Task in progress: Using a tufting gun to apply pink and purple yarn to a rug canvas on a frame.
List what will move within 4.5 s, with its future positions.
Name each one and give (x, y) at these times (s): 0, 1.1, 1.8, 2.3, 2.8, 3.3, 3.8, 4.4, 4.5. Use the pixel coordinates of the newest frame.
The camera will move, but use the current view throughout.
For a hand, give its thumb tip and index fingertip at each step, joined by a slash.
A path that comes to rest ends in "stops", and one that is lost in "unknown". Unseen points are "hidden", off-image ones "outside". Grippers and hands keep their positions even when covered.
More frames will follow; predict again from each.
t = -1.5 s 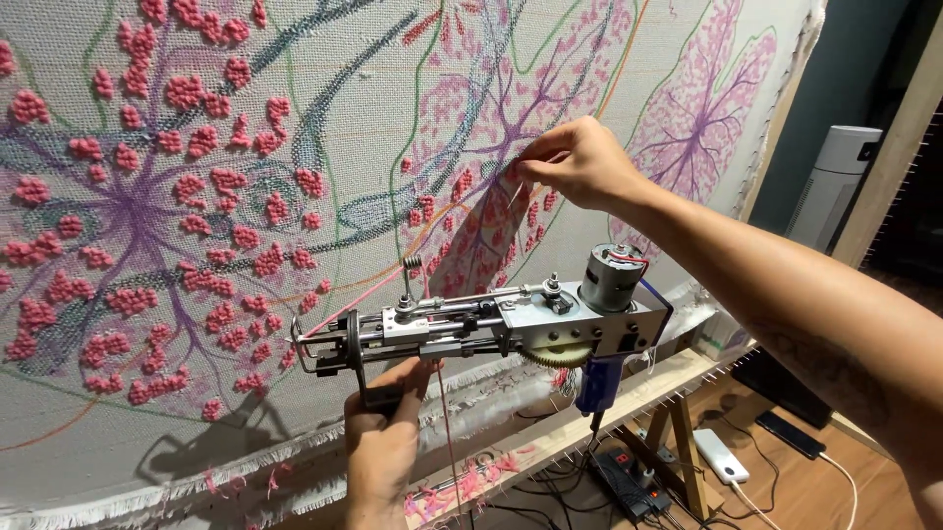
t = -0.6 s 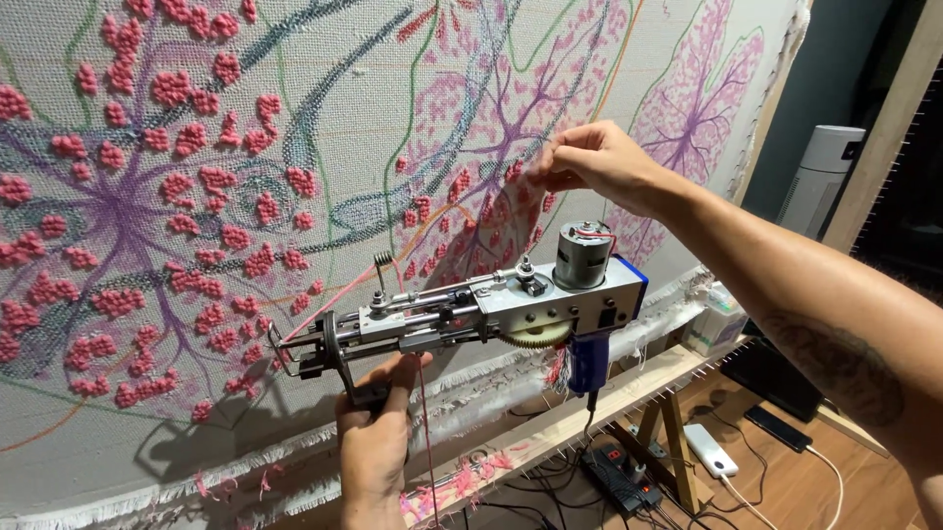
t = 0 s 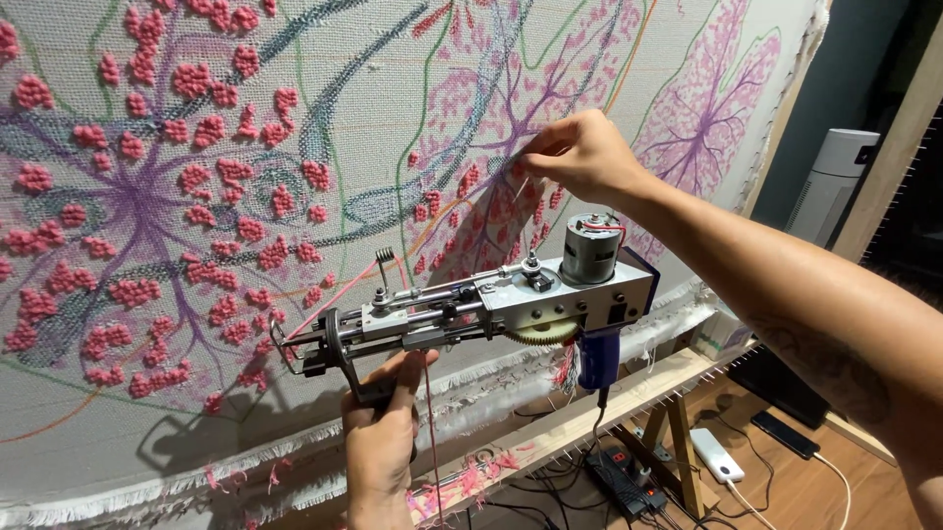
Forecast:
silver and blue tufting gun: (494, 312) (499, 318) (493, 313) (567, 302) (628, 318) (648, 313) (704, 307) (739, 245) (733, 241)
pink yarn strand: (429, 392) (433, 398) (428, 397) (463, 381) (524, 393) (551, 379) (583, 331) (608, 292) (602, 291)
left hand: (417, 365)/(420, 353) (418, 367)/(421, 356) (415, 365)/(422, 360) (473, 351)/(483, 344) (532, 368)/(544, 363) (559, 355)/(559, 344) (605, 319)/(583, 315) (643, 276)/(611, 268) (634, 271)/(606, 265)
right hand: (525, 159)/(521, 155) (527, 169)/(529, 177) (562, 237)/(547, 236) (674, 367)/(628, 350) (715, 372)/(673, 366) (714, 368)/(711, 377) (783, 380)/(757, 375) (820, 320)/(808, 336) (810, 315)/(791, 324)

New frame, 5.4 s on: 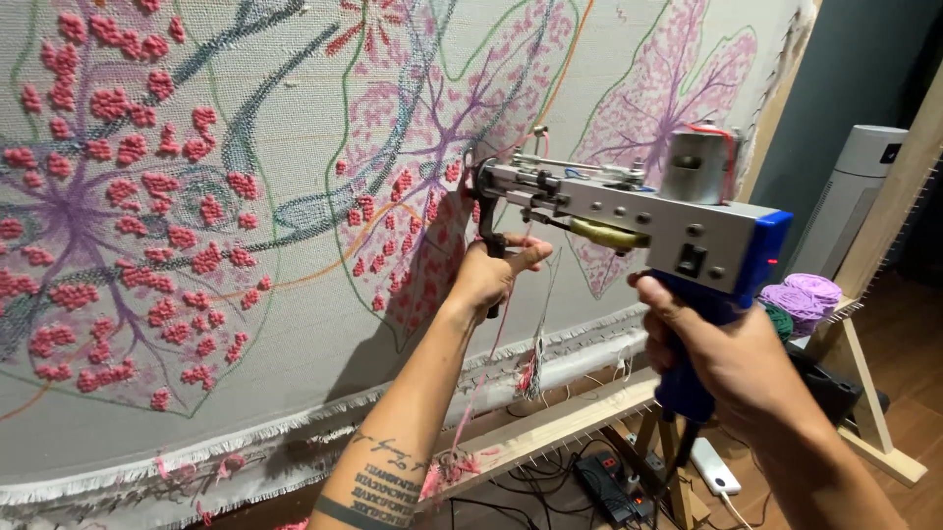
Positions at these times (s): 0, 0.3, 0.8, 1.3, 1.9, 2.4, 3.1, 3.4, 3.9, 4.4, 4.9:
silver and blue tufting gun: (619, 211) (674, 230) (723, 230) (666, 242) (608, 223) (625, 206) (721, 239) (699, 239) (665, 234) (605, 221) (625, 209)
pink yarn strand: (516, 280) (546, 281) (571, 299) (555, 301) (525, 280) (536, 272) (564, 302) (557, 319) (552, 300) (527, 276) (539, 270)
left hand: (546, 249)/(541, 252) (543, 261)/(554, 263) (578, 276)/(582, 280) (554, 287)/(559, 278) (541, 259)/(532, 265) (547, 243)/(541, 243) (589, 278)/(582, 286) (583, 306)/(577, 305) (575, 289)/(567, 295) (539, 253)/(537, 248) (550, 242)/(548, 238)
right hand: (646, 290)/(654, 293) (724, 311)/(712, 308) (777, 322)/(748, 323) (712, 326)/(704, 327) (622, 303)/(636, 308) (647, 284)/(646, 289) (778, 328)/(743, 317) (756, 330)/(736, 329) (713, 318)/(698, 316) (616, 294)/(633, 302) (643, 280)/(639, 293)

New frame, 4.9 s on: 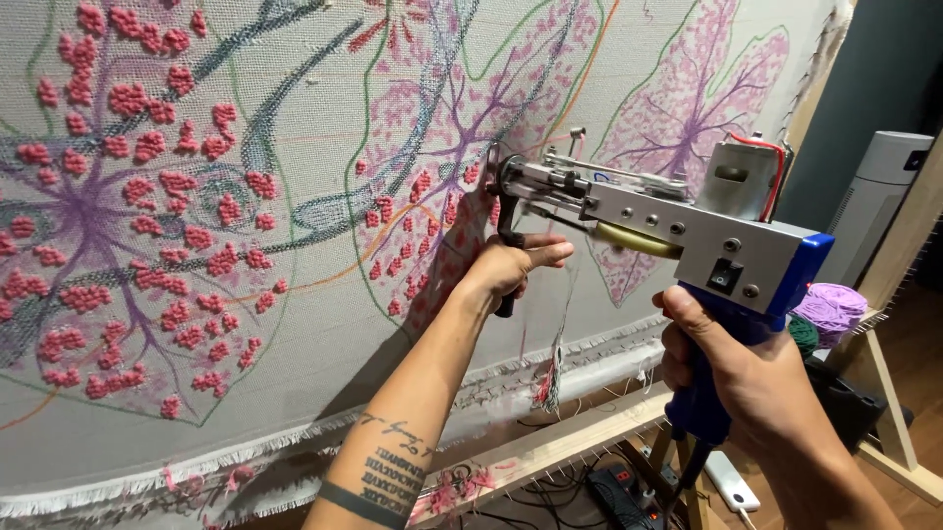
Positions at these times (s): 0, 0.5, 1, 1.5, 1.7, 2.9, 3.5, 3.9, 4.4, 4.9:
silver and blue tufting gun: (648, 218) (742, 257) (728, 262) (684, 239) (652, 230) (763, 288) (761, 273) (759, 277) (758, 281) (734, 295)
pink yarn strand: (554, 280) (584, 306) (588, 324) (572, 298) (551, 291) (592, 308) (640, 313) (640, 315) (644, 313) (626, 325)
left hand: (567, 251)/(564, 247) (601, 279)/(609, 288) (600, 302)/(603, 311) (585, 280)/(589, 281) (577, 266)/(575, 269) (617, 280)/(628, 290) (504, 220)/(484, 202) (496, 212)/(488, 209) (504, 211)/(497, 197) (543, 290)/(520, 279)
right hand: (672, 296)/(666, 308) (806, 350)/(769, 350) (795, 353)/(764, 352) (733, 322)/(721, 326) (695, 314)/(696, 319) (836, 375)/(768, 366) (812, 367)/(747, 350) (813, 369)/(747, 352) (816, 378)/(748, 358) (792, 376)/(755, 372)

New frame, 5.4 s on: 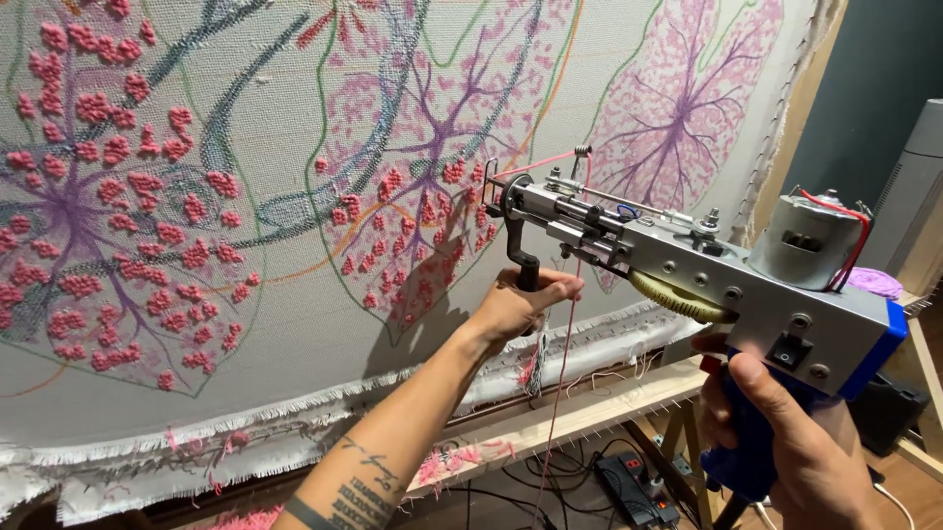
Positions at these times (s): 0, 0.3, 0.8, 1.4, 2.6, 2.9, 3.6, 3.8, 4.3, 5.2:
silver and blue tufting gun: (682, 268) (682, 263) (632, 232) (612, 209) (736, 256) (741, 257) (717, 259) (698, 249) (657, 227) (632, 195)
pink yarn strand: (573, 303) (575, 305) (551, 286) (559, 271) (601, 291) (601, 301) (573, 321) (568, 320) (554, 294) (539, 263)
left hand: (566, 288)/(576, 283) (574, 288)/(579, 286) (561, 261)/(561, 264) (544, 244)/(541, 248) (598, 278)/(604, 269) (586, 285)/(600, 285) (585, 309)/(587, 315) (583, 310)/(578, 315) (576, 275)/(577, 275) (553, 232)/(554, 238)
right hand: (741, 359)/(708, 359) (739, 346)/(708, 348) (672, 317)/(667, 322) (634, 286)/(622, 301) (786, 354)/(733, 349) (795, 357)/(737, 351) (771, 355)/(726, 347) (752, 348)/(720, 342) (695, 314)/(679, 323) (661, 272)/(653, 282)

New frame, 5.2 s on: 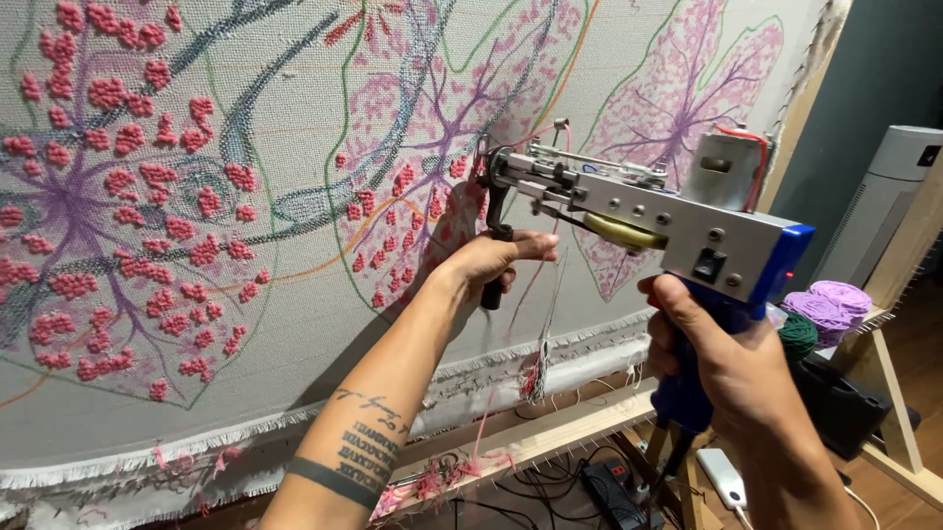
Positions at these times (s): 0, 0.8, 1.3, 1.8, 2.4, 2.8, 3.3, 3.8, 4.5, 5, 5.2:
silver and blue tufting gun: (631, 209) (723, 258) (675, 245) (624, 215) (653, 212) (730, 247) (690, 253) (631, 222) (667, 226) (762, 271) (760, 269)
pink yarn strand: (536, 274) (574, 314) (570, 301) (540, 278) (558, 276) (587, 301) (574, 313) (539, 282) (542, 278) (588, 300) (602, 285)
left hand: (552, 243)/(550, 249) (597, 303)/(591, 307) (578, 287)/(574, 289) (551, 245)/(549, 254) (564, 249)/(569, 244) (601, 282)/(604, 284) (588, 300)/(591, 300) (557, 256)/(552, 258) (549, 258)/(576, 252) (605, 272)/(626, 283) (588, 251)/(563, 246)
right hand: (664, 284)/(654, 293) (794, 351)/(745, 345) (731, 323)/(706, 329) (654, 283)/(656, 287) (699, 288)/(673, 294) (810, 333)/(755, 338) (765, 336)/(737, 345) (662, 291)/(649, 306) (717, 302)/(684, 307) (836, 367)/(757, 354) (835, 368)/(750, 348)

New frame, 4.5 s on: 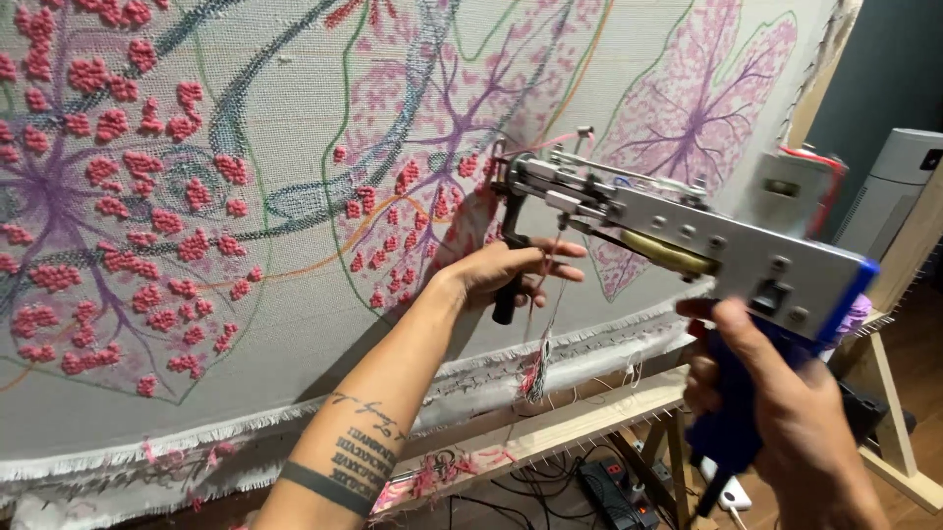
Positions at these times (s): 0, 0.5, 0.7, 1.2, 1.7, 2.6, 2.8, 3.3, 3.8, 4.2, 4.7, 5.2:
silver and blue tufting gun: (675, 228) (774, 277) (770, 275) (773, 283) (758, 284) (696, 306) (698, 304) (707, 266) (688, 253) (645, 207) (626, 183) (710, 199)
pink yarn strand: (542, 280) (590, 304) (604, 288) (659, 297) (651, 304) (589, 326) (592, 328) (582, 318) (568, 308) (547, 276) (528, 263) (580, 267)
left hand: (550, 259)/(578, 253) (608, 276)/(630, 287) (591, 253)/(564, 247) (493, 193)/(489, 183) (480, 171)/(470, 172) (586, 302)/(592, 304) (589, 313)/(593, 305) (595, 291)/(595, 301) (586, 289)/(586, 292) (571, 241)/(564, 248) (562, 218)/(553, 224) (579, 234)/(591, 243)
right hand: (729, 310)/(692, 314) (850, 380)/(765, 363) (849, 381)/(757, 357) (852, 391)/(755, 365) (835, 394)/(749, 372) (771, 394)/(703, 390) (777, 394)/(711, 395) (806, 364)/(768, 353) (777, 338)/(712, 342) (698, 292)/(679, 297) (659, 268)/(675, 279) (772, 294)/(735, 293)

